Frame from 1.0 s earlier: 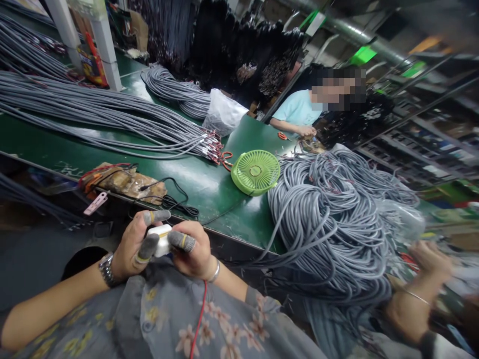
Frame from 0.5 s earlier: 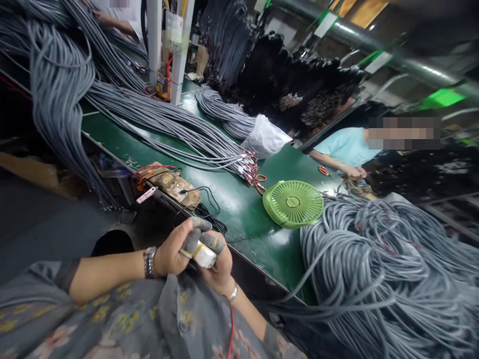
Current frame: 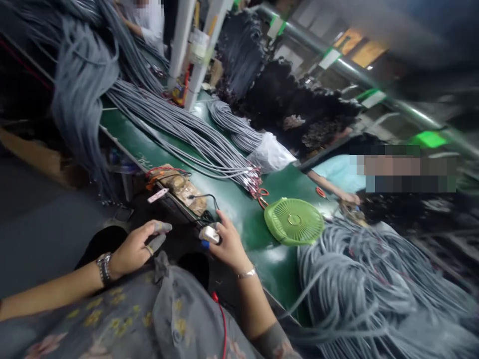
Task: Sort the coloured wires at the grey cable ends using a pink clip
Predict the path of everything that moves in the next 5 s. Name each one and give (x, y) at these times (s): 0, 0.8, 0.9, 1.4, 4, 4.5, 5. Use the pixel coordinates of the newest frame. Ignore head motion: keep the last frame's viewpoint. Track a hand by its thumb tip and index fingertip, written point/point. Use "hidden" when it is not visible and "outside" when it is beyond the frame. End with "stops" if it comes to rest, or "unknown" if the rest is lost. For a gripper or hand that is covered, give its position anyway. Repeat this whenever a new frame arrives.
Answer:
white power adapter: (210, 234) (222, 252) (214, 252) (135, 269) hidden hidden hidden
thin black cord: (207, 215) (214, 239) (208, 239) (136, 270) hidden hidden hidden
left hand: (163, 235)/(169, 229) (164, 261)/(186, 263) (159, 280)/(166, 276) (133, 248)/(132, 256) unknown
right hand: (203, 243)/(208, 236) (211, 263)/(202, 246) (203, 256)/(205, 241) (116, 293)/(133, 268) unknown

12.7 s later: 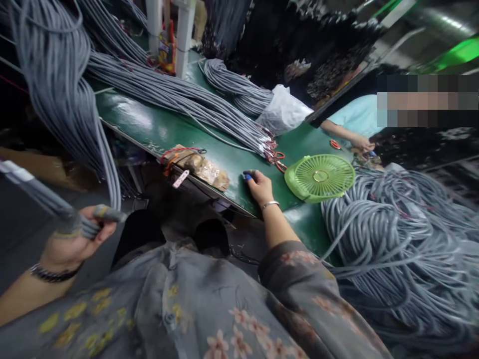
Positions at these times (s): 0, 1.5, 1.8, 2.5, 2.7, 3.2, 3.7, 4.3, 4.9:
bunch of grey cables with coloured wire ends: (75, 219) (138, 223) (147, 233) (148, 228) (149, 224) (156, 224) (150, 221) (135, 222) (161, 221)
left hand: (77, 209)/(120, 226) (154, 222)/(148, 243) (171, 237)/(168, 242) (169, 222)/(169, 225) (168, 222)/(164, 218) (177, 226)/(167, 231) (172, 224)/(162, 229) (164, 217)/(155, 221) (185, 221)/(176, 227)
right hand: (244, 176)/(240, 174) (243, 178)/(239, 176) (244, 193)/(239, 186) (171, 232)/(178, 233) (162, 239)/(169, 234) (169, 211)/(173, 215) (160, 215)/(160, 220) (165, 243)/(179, 247) (171, 215)/(177, 213)

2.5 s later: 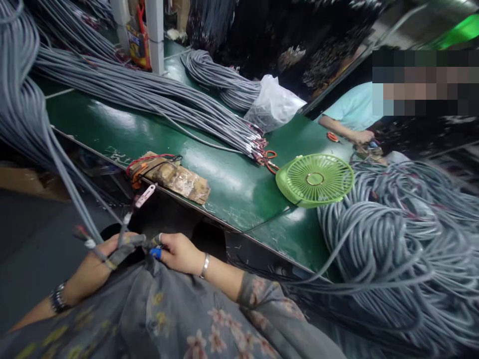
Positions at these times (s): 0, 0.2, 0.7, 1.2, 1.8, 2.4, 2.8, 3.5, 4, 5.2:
bunch of grey cables with coloured wire ends: (111, 255) (110, 252) (118, 252) (111, 249) (84, 256) (120, 250) (107, 249) (113, 246) (113, 241) (103, 238)
left hand: (136, 247)/(142, 246) (132, 248)/(133, 240) (142, 253)/(134, 257) (137, 251)/(128, 256) (121, 247)/(117, 248) (149, 248)/(142, 253) (140, 243)/(135, 254) (141, 244)/(131, 260) (139, 241)/(130, 258) (132, 233)/(130, 243)
right hand: (140, 257)/(152, 255) (125, 270)/(139, 259) (130, 237)/(143, 236) (124, 240)/(127, 243) (136, 268)/(157, 268) (129, 244)/(145, 235) (129, 240)/(144, 235) (116, 240)/(136, 234) (129, 232)/(140, 230) (126, 228)/(141, 229)

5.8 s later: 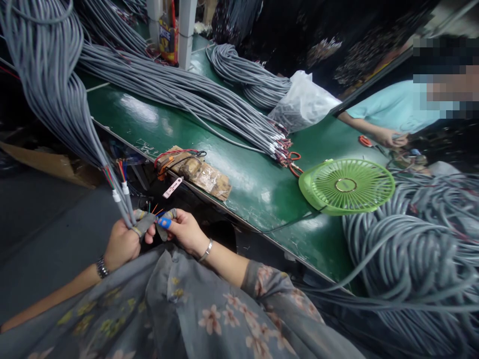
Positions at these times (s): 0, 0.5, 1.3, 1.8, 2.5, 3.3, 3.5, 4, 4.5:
bunch of grey cables with coloured wire ends: (132, 219) (126, 206) (144, 202) (136, 211) (142, 206) (137, 208) (139, 206) (139, 207) (133, 204)
left hand: (159, 218)/(152, 228) (153, 211)/(142, 217) (169, 211)/(156, 217) (165, 215)/(151, 227) (170, 209)/(158, 220) (165, 210)/(156, 219) (166, 208)/(158, 216) (167, 210)/(157, 220) (164, 204)/(153, 210)
right hand: (152, 223)/(163, 223) (171, 173)/(167, 191) (175, 171)/(171, 187) (177, 172)/(169, 190) (177, 171)/(169, 186) (180, 176)/(172, 190) (179, 175)/(166, 188) (182, 172)/(166, 189) (177, 172)/(169, 188)

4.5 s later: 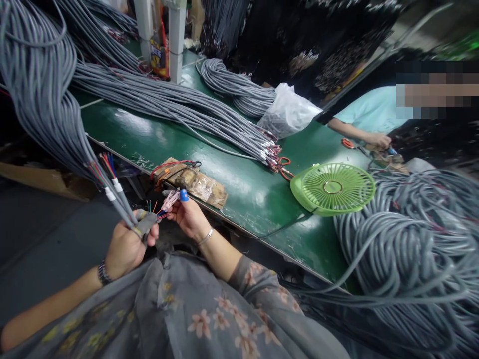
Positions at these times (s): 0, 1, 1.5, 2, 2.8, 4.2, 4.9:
bunch of grey cables with coloured wire ends: (132, 219) (136, 228) (147, 236) (140, 232) (132, 224) (142, 217) (138, 219)
left hand: (163, 217)/(151, 223) (163, 229)/(156, 240) (164, 243)/(159, 252) (166, 235)/(155, 245) (162, 226)/(155, 231) (170, 221)/(161, 229) (169, 222)/(159, 227)
right hand: (174, 183)/(166, 199) (163, 211)/(162, 219) (149, 235)/(160, 230) (150, 225)/(163, 226) (175, 189)/(168, 204) (174, 183)/(164, 195) (171, 185)/(164, 198)

